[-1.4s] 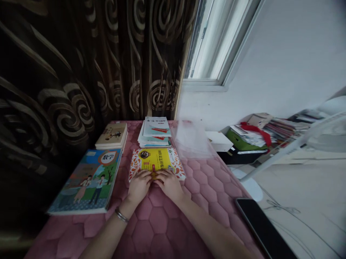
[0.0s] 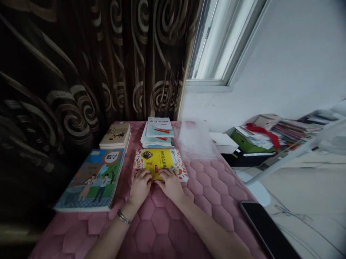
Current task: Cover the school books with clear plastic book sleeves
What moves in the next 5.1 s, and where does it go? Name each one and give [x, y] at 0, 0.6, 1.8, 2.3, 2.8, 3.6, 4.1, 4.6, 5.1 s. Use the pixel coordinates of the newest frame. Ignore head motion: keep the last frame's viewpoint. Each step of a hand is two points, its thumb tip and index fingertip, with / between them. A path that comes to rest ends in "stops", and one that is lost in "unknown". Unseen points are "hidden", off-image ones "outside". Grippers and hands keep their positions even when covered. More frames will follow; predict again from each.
yellow book with red and white patterned borders: [159, 165] [159, 164] [159, 165] [158, 174] [163, 169] stops
left hand: [150, 179]/[153, 179] [131, 181]/[142, 179] [161, 177]/[167, 172] [158, 193]/[162, 186] [141, 173]/[151, 165] [142, 187]/[146, 180] [144, 189]/[151, 188] [156, 196]/[160, 196] [145, 195]/[150, 195]
right hand: [156, 180]/[157, 178] [183, 179]/[178, 178] [165, 151]/[162, 150] unknown

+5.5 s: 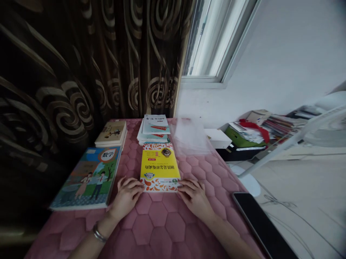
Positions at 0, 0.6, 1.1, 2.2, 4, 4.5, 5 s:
left hand: [140, 191]/[145, 191] [153, 191]/[155, 191] [138, 190]/[142, 190] [147, 175]/[144, 175] [135, 171]/[136, 165] [139, 173]/[144, 171] [153, 177]/[158, 175]
right hand: [180, 191]/[177, 191] [161, 191]/[159, 191] [183, 190]/[179, 190] [178, 169]/[175, 170] [182, 157]/[180, 155] [181, 175]/[175, 172] [160, 178]/[159, 177]

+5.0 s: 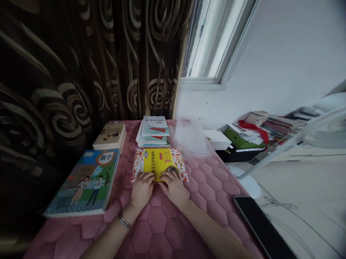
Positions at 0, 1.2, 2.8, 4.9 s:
left hand: [152, 181]/[157, 178] [145, 184]/[151, 178] [142, 185]/[149, 181] [143, 162]/[140, 160]
right hand: [160, 182]/[159, 181] [179, 183]/[175, 178] [182, 169]/[175, 165] [178, 167]/[178, 170]

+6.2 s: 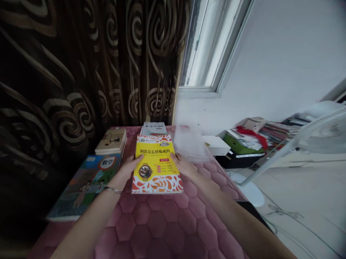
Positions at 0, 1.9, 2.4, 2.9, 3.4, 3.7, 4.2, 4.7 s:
yellow book with red and white patterned borders: [156, 162] [156, 178] [162, 173] [159, 171] [140, 172] [102, 174] [98, 182] [98, 182]
left hand: [147, 155]/[145, 156] [142, 178]/[138, 171] [159, 169]/[152, 165] [150, 169]/[147, 166] unknown
right hand: [169, 153]/[169, 159] [172, 179]/[172, 172] [176, 174]/[174, 170] [176, 167]/[173, 173] [155, 165]/[155, 175] [116, 167]/[117, 175] [110, 175]/[112, 181] [109, 176]/[113, 177]

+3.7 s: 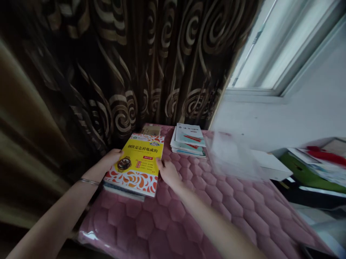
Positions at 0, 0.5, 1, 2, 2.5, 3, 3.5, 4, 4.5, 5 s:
yellow book with red and white patterned borders: [138, 161] [133, 167] [133, 167] [134, 167] [133, 167] [133, 167] [134, 168] [130, 167] stops
left hand: [127, 151]/[129, 154] [123, 160]/[122, 162] [118, 161]/[120, 162] [118, 160]/[121, 160] [121, 160]/[122, 159] unknown
right hand: [158, 158]/[156, 165] [148, 164]/[148, 170] [147, 165]/[149, 166] [149, 174]/[147, 169] [148, 163]/[148, 157] [149, 162]/[150, 157] [148, 163]/[152, 156] [145, 177]/[144, 166] [208, 190]/[199, 181] [232, 164]/[225, 161]

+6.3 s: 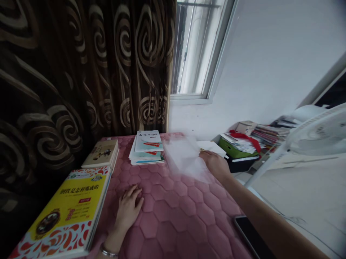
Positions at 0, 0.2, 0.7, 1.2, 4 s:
clear plastic book sleeve: [187, 158] [190, 176] [142, 225] [165, 222] [162, 231]
left hand: [139, 198]/[141, 190] [137, 192]/[140, 191] [128, 204]/[125, 188] [119, 214]/[123, 196] unknown
right hand: [203, 156]/[198, 156] [185, 187]/[176, 182] outside [187, 221]/[180, 205] unknown

